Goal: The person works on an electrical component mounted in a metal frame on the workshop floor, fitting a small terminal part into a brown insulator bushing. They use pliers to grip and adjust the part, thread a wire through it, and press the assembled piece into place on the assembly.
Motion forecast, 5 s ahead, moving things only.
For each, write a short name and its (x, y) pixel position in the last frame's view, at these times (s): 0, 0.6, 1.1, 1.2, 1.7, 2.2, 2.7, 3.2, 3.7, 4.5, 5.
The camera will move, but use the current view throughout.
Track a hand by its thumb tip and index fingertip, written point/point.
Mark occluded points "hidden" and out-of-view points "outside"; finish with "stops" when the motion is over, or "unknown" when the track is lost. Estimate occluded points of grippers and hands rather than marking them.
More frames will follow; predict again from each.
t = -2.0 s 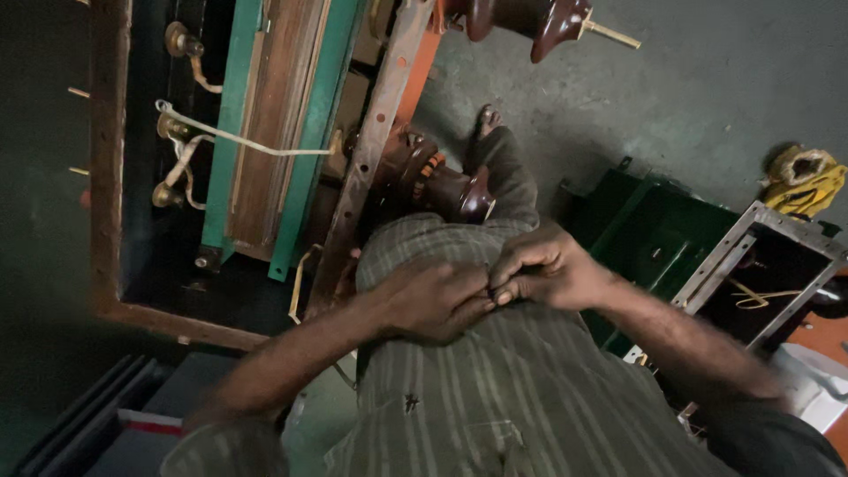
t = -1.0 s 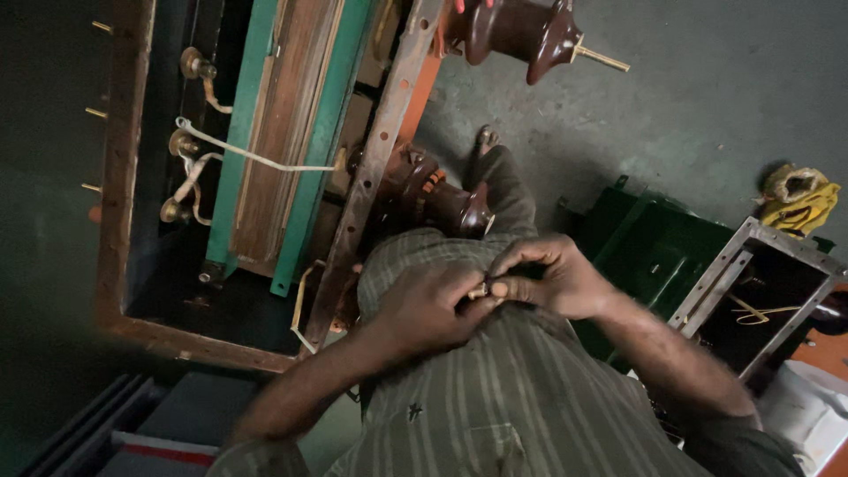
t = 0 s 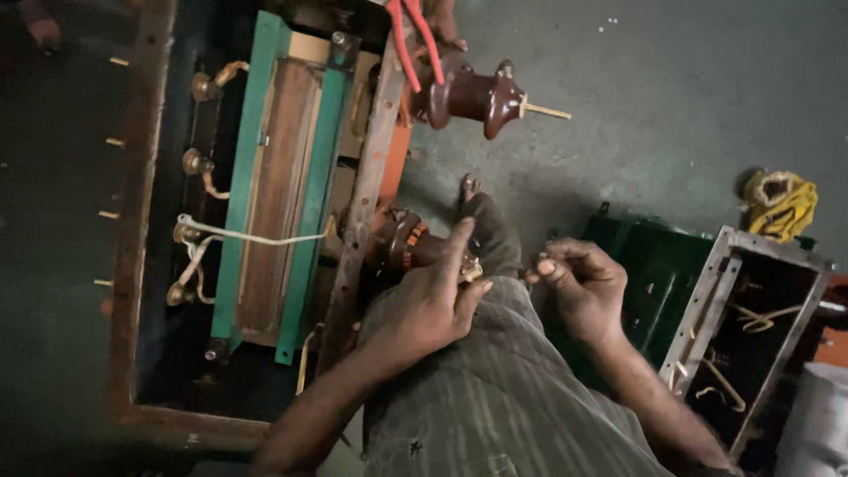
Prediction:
red-handled pliers: (411, 27) (411, 27) (411, 27) (411, 27) (411, 27) (411, 27) (411, 27) (411, 27) (411, 27) (422, 88) (503, 306)
brass terminal rod: (470, 269) (473, 308) (484, 319) (491, 321) (526, 328) (525, 331) (524, 335) (468, 253) (428, 263) (401, 289) (447, 303)
left hand: (484, 282)/(476, 234) (485, 322)/(483, 292) (496, 333)/(480, 311) (500, 334)/(487, 314) (529, 343)/(517, 321) (526, 344)/(518, 324) (528, 350)/(517, 327) (472, 262)/(481, 235) (408, 231)/(441, 240) (408, 305)/(406, 274) (454, 316)/(443, 294)
right hand: (544, 263)/(547, 253) (480, 272)/(467, 274) (479, 291)/(467, 295) (485, 290)/(472, 295) (520, 303)/(510, 302) (517, 304)/(507, 304) (523, 309)/(515, 308) (482, 241)/(476, 235) (442, 268)/(450, 248) (444, 138)/(441, 134) (537, 349)/(525, 326)

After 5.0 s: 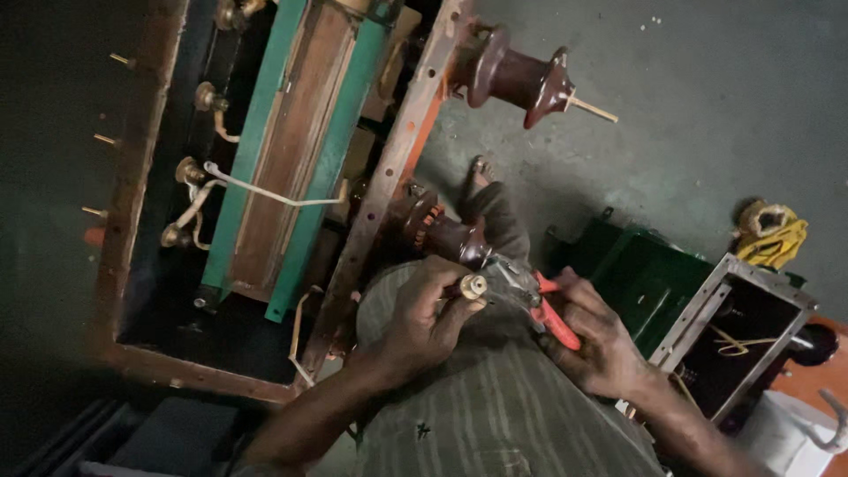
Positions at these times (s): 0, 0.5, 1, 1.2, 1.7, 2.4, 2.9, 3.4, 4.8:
red-handled pliers: (535, 299) (538, 316) (565, 301) (556, 318) (555, 325) (558, 327) (528, 161) outside (340, 6)
brass terminal rod: (473, 286) (483, 300) (486, 300) (488, 295) (491, 305) (495, 321) (438, 264) (403, 255) (253, 154)
white sleeved lead wire: (274, 196) (274, 196) (274, 196) (274, 196) (274, 196) (274, 196) (274, 196) (274, 196) (305, 179)
left hand: (478, 301)/(470, 277) (488, 308)/(490, 286) (489, 307)/(487, 289) (485, 309)/(487, 279) (500, 321)/(494, 292) (501, 331)/(494, 304) (427, 238)/(450, 245) (389, 236)/(414, 226) (272, 152)/(286, 139)
right hand: (547, 343)/(541, 320) (545, 347)/(543, 330) (561, 337)/(557, 322) (552, 358)/(544, 329) (553, 366)/(538, 336) (546, 355)/(537, 333) (506, 202)/(522, 187) outside (418, 203)/(412, 195)

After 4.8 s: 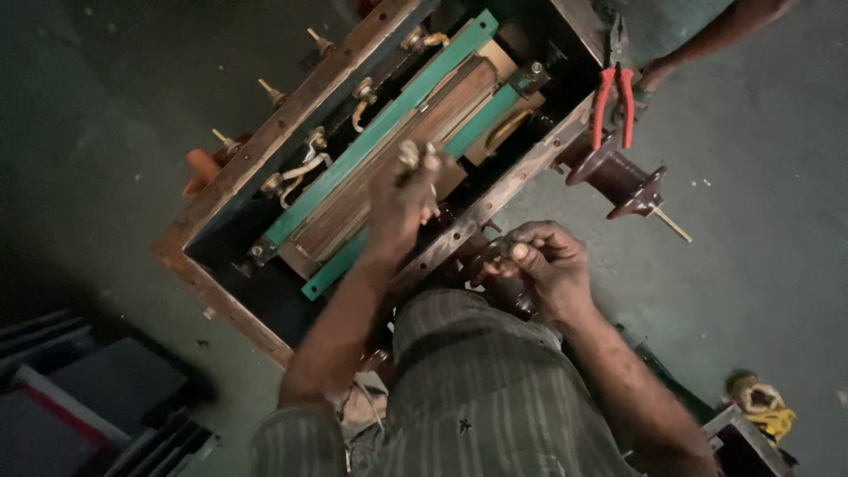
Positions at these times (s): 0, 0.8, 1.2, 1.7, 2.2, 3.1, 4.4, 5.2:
brass terminal rod: (409, 156) (515, 267) (510, 265) (465, 246) (461, 259) (452, 294) (451, 302) (438, 300)
white sleeved lead wire: (432, 192) (467, 241) (467, 240) (451, 234) (451, 240) (460, 258) (456, 254) (458, 249)
small metal screw: (507, 248) (558, 272) (552, 277) (517, 264) (505, 256) (465, 286) (460, 297) hidden
left hand: (428, 161)/(436, 156) (535, 276)/(531, 265) (533, 277)/(529, 269) (505, 266)/(506, 255) (498, 269)/(500, 259) (448, 302)/(456, 291) (449, 317)/(448, 300) (444, 318)/(443, 298)
right hand: (518, 248)/(515, 240) (562, 282)/(570, 269) (556, 289)/(563, 280) (521, 280)/(525, 262) (511, 260)/(512, 245) (474, 289)/(474, 279) (469, 299)/(468, 288) (449, 295)/(449, 284)

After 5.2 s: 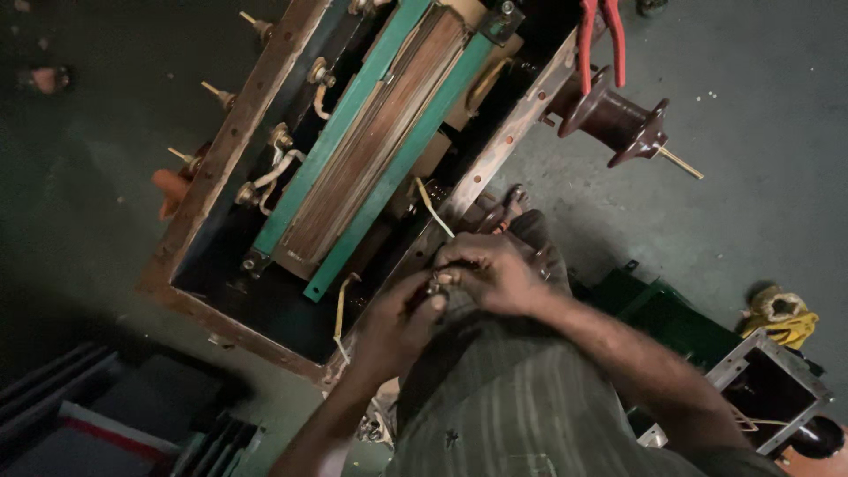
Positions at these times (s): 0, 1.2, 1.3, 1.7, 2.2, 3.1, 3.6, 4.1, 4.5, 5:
brass terminal rod: (435, 286) (441, 282) (436, 283) (441, 281) (450, 281) (450, 267) (445, 272) (438, 261) (439, 262) (426, 252)
white sleeved lead wire: (447, 229) (448, 231) (443, 229) (446, 230) (448, 229) (445, 226) (443, 227) (443, 214) (437, 213) (438, 202)
left hand: (443, 305)/(439, 282) (453, 294)/(436, 268) (471, 291)/(452, 252) (474, 288)/(447, 266) (484, 292)/(457, 265) (461, 278)/(460, 261) (450, 285)/(457, 268) (451, 270)/(443, 249) (436, 267)/(452, 264) (441, 258)/(431, 247)
right hand: (445, 280)/(442, 268) (448, 276)/(448, 263) (445, 282)/(444, 266) (450, 282)/(448, 271) (456, 278)/(453, 269) (461, 256)/(456, 251) (452, 267)/(451, 255) (443, 252)/(448, 243) (446, 257)/(447, 240) (437, 247)/(440, 238)

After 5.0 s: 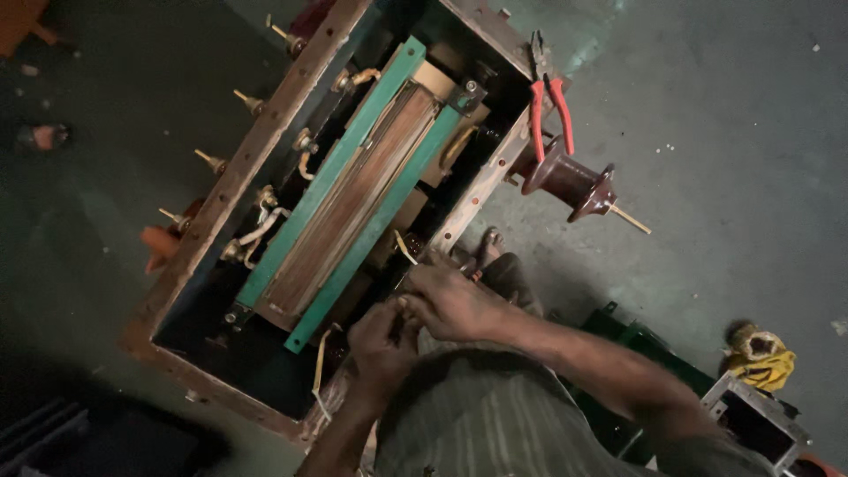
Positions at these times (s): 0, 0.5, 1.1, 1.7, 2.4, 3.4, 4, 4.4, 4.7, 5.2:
red-handled pliers: (546, 93) (543, 88) (526, 325) (495, 339) (501, 339) (501, 325) (507, 315) (507, 309) (503, 312) (501, 330)
brass terminal rod: (401, 307) (416, 323) (444, 322) (445, 328) (463, 349) (469, 345) (472, 304) (470, 289) (466, 289) (471, 296)
white sleeved lead wire: (412, 261) (443, 287) (450, 260) (455, 264) (452, 275) (444, 280) (453, 235) (454, 224) (448, 225) (458, 224)
left hand: (416, 313)/(406, 302) (425, 334)/(440, 333) (462, 333)/(470, 303) (456, 338)/(474, 311) (483, 377)/(476, 361) (488, 352)/(489, 348) (497, 311)/(500, 302) (497, 293)/(489, 289) (493, 291)/(493, 274) (491, 296)/(483, 290)
right hand: (412, 303)/(415, 294) (532, 130)/(553, 84) (534, 349)/(542, 332) (521, 365)/(512, 346) (542, 348)/(516, 301) (551, 325)/(518, 290) (533, 327)/(530, 288) (537, 318)/(528, 276) (531, 323)/(526, 280) (520, 341)/(528, 305)

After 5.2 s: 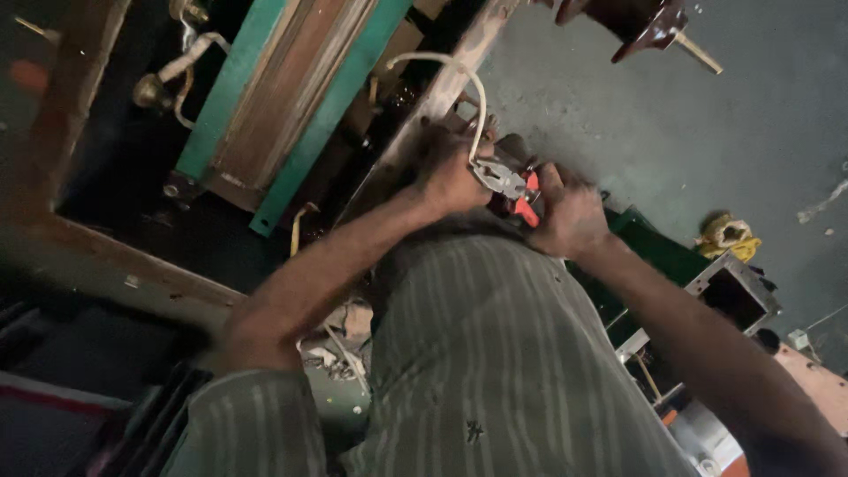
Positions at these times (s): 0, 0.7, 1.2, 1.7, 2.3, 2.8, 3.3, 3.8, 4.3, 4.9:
red-handled pliers: (522, 191) outside outside stops
brass terminal rod: (472, 166) (449, 176) (496, 175) (557, 174) (543, 215) (535, 212) (520, 199) (513, 199) (516, 206) (497, 187)
white sleeved lead wire: (461, 68) (447, 82) (458, 54) (471, 86) (463, 122) (440, 139) (417, 135) (414, 130) stops
left hand: (496, 164)/(487, 158) (477, 171)/(455, 146) (493, 129)/(466, 79) (546, 188)/(534, 113) (520, 210)/(519, 157) (511, 227)/(497, 164) (492, 187)/(494, 162) (491, 205)/(499, 162) (485, 207)/(489, 159) (481, 201)/(489, 162)
right hand: (525, 218)/(540, 176) outside outside (584, 175)/(553, 165) (551, 220)/(519, 213) (538, 227)/(518, 197) (515, 204)/(519, 171) (512, 213)/(504, 194) (513, 197)/(499, 206) (496, 195)/(495, 194)

